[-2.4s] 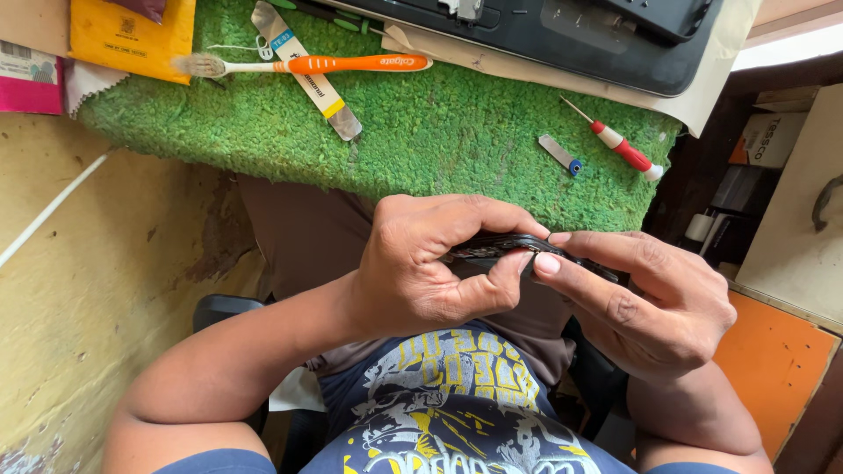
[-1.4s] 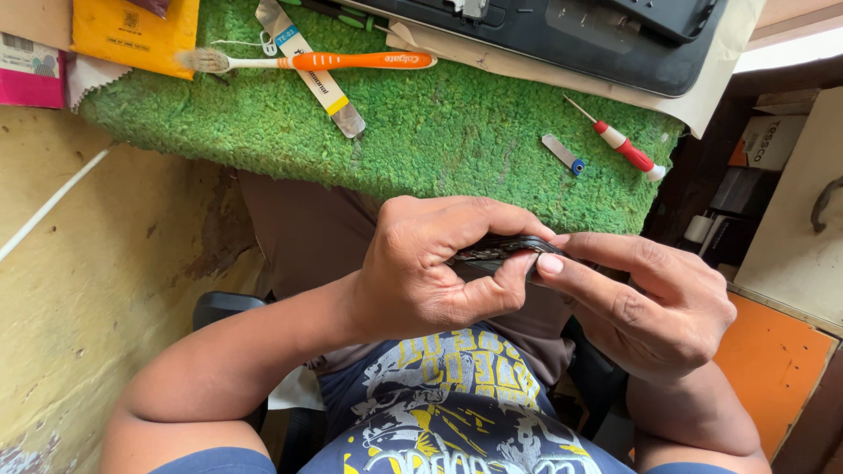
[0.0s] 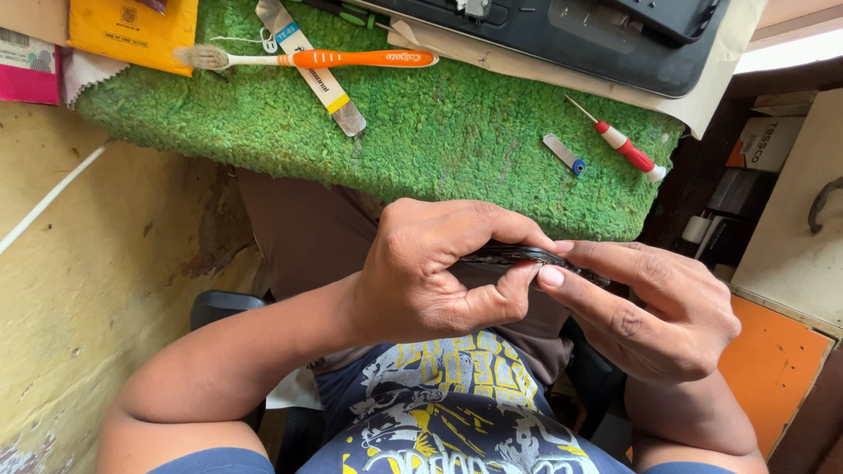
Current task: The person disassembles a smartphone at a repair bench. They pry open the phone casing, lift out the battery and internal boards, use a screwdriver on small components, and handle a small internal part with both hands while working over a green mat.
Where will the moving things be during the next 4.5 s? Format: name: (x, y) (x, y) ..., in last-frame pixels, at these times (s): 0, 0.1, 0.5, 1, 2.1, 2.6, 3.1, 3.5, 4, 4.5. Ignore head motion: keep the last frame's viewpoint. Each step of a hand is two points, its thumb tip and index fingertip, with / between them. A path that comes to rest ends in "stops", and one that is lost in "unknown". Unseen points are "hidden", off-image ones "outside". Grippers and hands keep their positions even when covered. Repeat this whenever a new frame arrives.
opened black smartphone: (524, 258) (523, 258) (517, 256) (538, 257) (569, 256) (614, 251) (599, 281) (576, 265) (543, 252) (528, 266)
left hand: (538, 273)/(542, 239) (535, 270)/(539, 237) (533, 269)/(528, 243) (551, 267)/(551, 242) (575, 248)/(597, 210) (568, 259)/(613, 195) (597, 268)/(614, 252) (588, 288)/(591, 243) (546, 239)/(550, 213) (519, 239)/(533, 231)
right hand: (541, 274)/(546, 265) (540, 274)/(545, 265) (537, 276)/(534, 263) (557, 279)/(562, 266) (615, 262)/(639, 248) (645, 249)/(710, 225) (635, 254)/(655, 185) (646, 241)/(660, 189) (634, 229)/(630, 211) (613, 248)/(607, 236)

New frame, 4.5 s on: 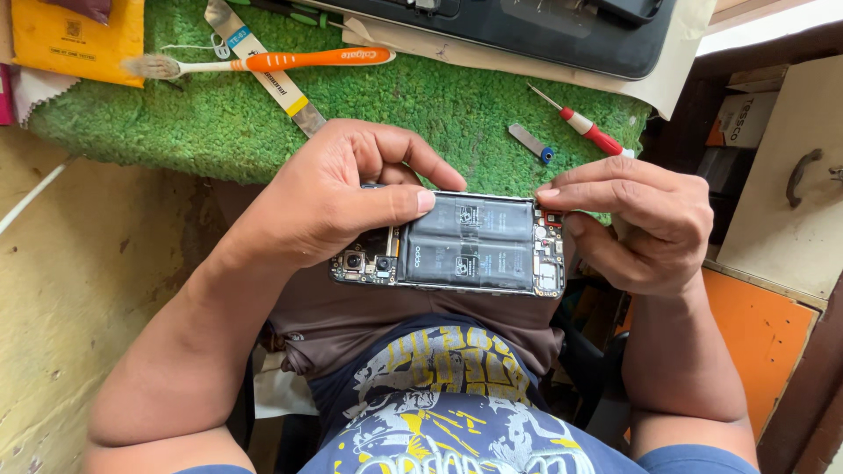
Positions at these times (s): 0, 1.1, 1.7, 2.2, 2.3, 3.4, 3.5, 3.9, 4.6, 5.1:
opened black smartphone: (449, 241) (462, 252) (465, 254) (471, 260) (472, 255) (461, 345) (454, 353) (444, 372) (507, 443) outside
left hand: (428, 202)/(454, 192) (434, 213)/(460, 209) (438, 213)/(462, 209) (444, 223)/(467, 219) (442, 224)/(466, 215) (465, 343)/(445, 340) (460, 348)/(447, 346) (449, 375)/(441, 366) (511, 451)/(505, 441) outside
right hand: (566, 208)/(552, 189) (556, 218)/(549, 202) (553, 209)/(553, 204) (560, 221)/(553, 218) (558, 206)/(560, 205) (490, 318)/(491, 312) (483, 327)/(486, 321) (460, 370)/(465, 370) (519, 445)/(520, 447) outside

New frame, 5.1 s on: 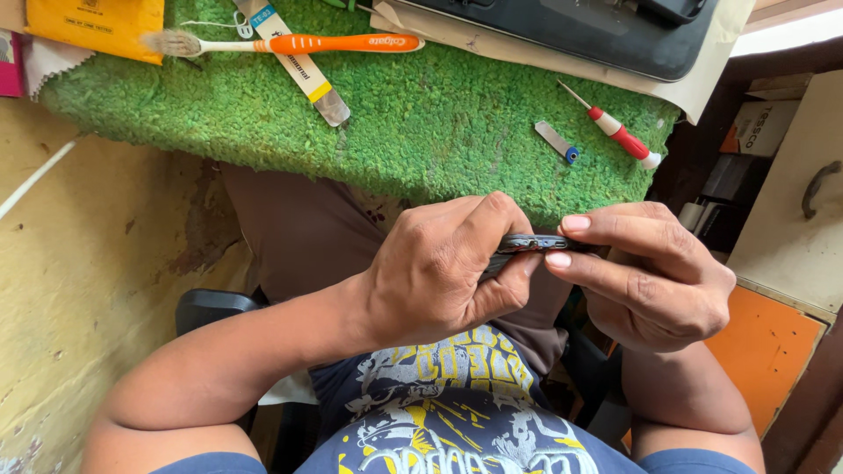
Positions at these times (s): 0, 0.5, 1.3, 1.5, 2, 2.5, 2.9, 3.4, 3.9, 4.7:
opened black smartphone: (520, 249) (517, 239) (504, 248) (498, 280) (451, 257) (453, 334) (537, 363) (517, 329) (562, 332) (546, 339)
left hand: (542, 247)/(522, 220) (533, 256)/(512, 231) (519, 252)/(486, 231) (512, 275)/(481, 259) (460, 257)/(444, 242) (458, 340)/(445, 328) (539, 373)/(543, 359) (517, 322)/(516, 320) (572, 358)/(570, 334) (550, 363)/(549, 317)
right hand: (562, 246)/(566, 238) (549, 250)/(556, 244) (529, 258)/(541, 240) (520, 287)/(530, 275) (487, 256)/(486, 253) (488, 341)/(527, 348) (585, 354)/(630, 340) (543, 307)/(540, 302) (635, 308)/(605, 301) (601, 326)/(597, 294)

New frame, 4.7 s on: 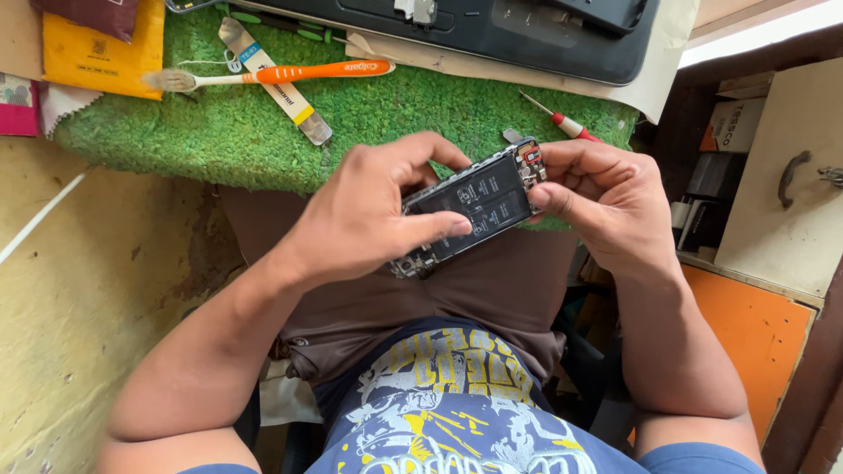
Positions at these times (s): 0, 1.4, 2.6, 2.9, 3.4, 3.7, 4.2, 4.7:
opened black smartphone: (465, 209) (452, 135) (457, 156) (470, 181) (482, 176) stops
left hand: (462, 225)/(460, 172) (404, 193)/(397, 105) (464, 174)/(469, 117) (465, 185)/(473, 110) (484, 182)/(487, 100) (487, 184)/(486, 100) (487, 197)/(497, 107) (488, 190)/(494, 104)
right hand: (535, 190)/(528, 154) (549, 150)/(562, 139) (447, 228)/(503, 163) (490, 183)/(498, 162) (493, 174)/(493, 156) (491, 172)/(497, 156) (500, 181)/(512, 165) (497, 171)/(501, 159)

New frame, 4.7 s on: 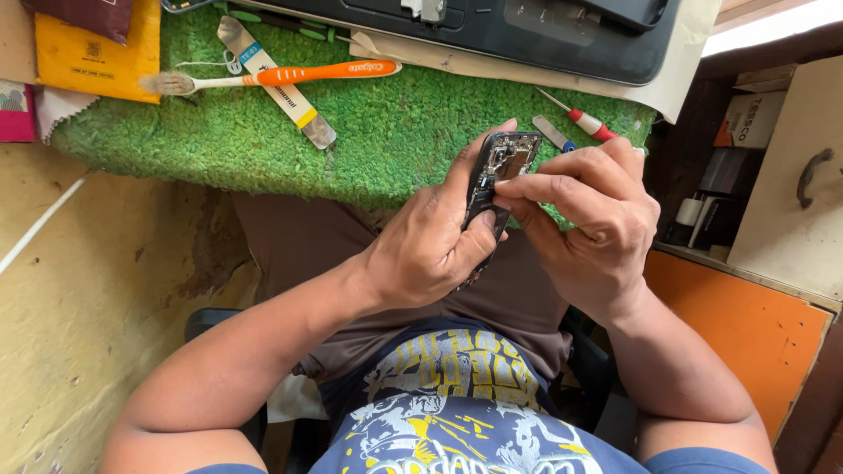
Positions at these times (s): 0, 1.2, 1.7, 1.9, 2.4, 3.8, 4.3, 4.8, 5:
left hand: (493, 216)/(503, 117) (474, 184)/(502, 151) (485, 194)/(509, 140) (486, 197)/(507, 140) (485, 194)/(504, 145) (468, 187)/(500, 142) (470, 181)/(500, 144) (485, 192)/(507, 157) (495, 199)/(516, 156)
right hand: (504, 194)/(509, 182) (504, 212)/(529, 198) (512, 203)/(519, 185) (514, 200)/(517, 191) (517, 195)/(521, 193) (532, 180)/(542, 170) (544, 182)/(551, 173) (547, 169)/(565, 164) (547, 171)/(561, 163)

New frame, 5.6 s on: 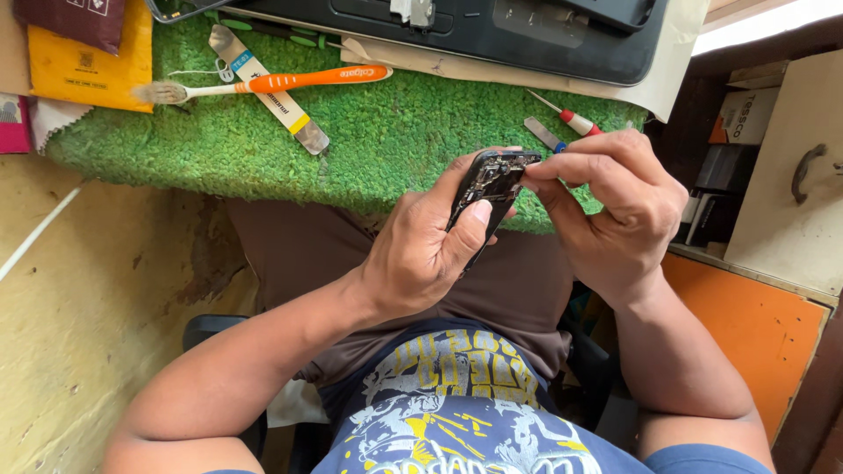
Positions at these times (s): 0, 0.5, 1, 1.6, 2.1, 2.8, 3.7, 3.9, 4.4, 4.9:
opened black smartphone: (483, 207) (484, 212) (438, 220) (431, 223) (441, 222) (443, 217) (466, 195) (476, 188) stops
left hand: (490, 205)/(507, 154) (494, 203)/(503, 158) (455, 196)/(465, 169) (467, 189)/(469, 163) (474, 188)/(468, 164) (473, 184)/(465, 158) (486, 159)/(478, 136) (490, 148)/(482, 122) (489, 148)/(482, 118) (488, 147)/(479, 116)
right hand: (532, 179)/(542, 170) (538, 172)/(547, 165) (520, 197)/(509, 188) (517, 199)/(508, 193) (524, 199)/(519, 183) (516, 194)/(521, 188) (526, 175)/(541, 166) (553, 143)/(555, 116) (535, 152)/(544, 141) (537, 168)/(543, 159)

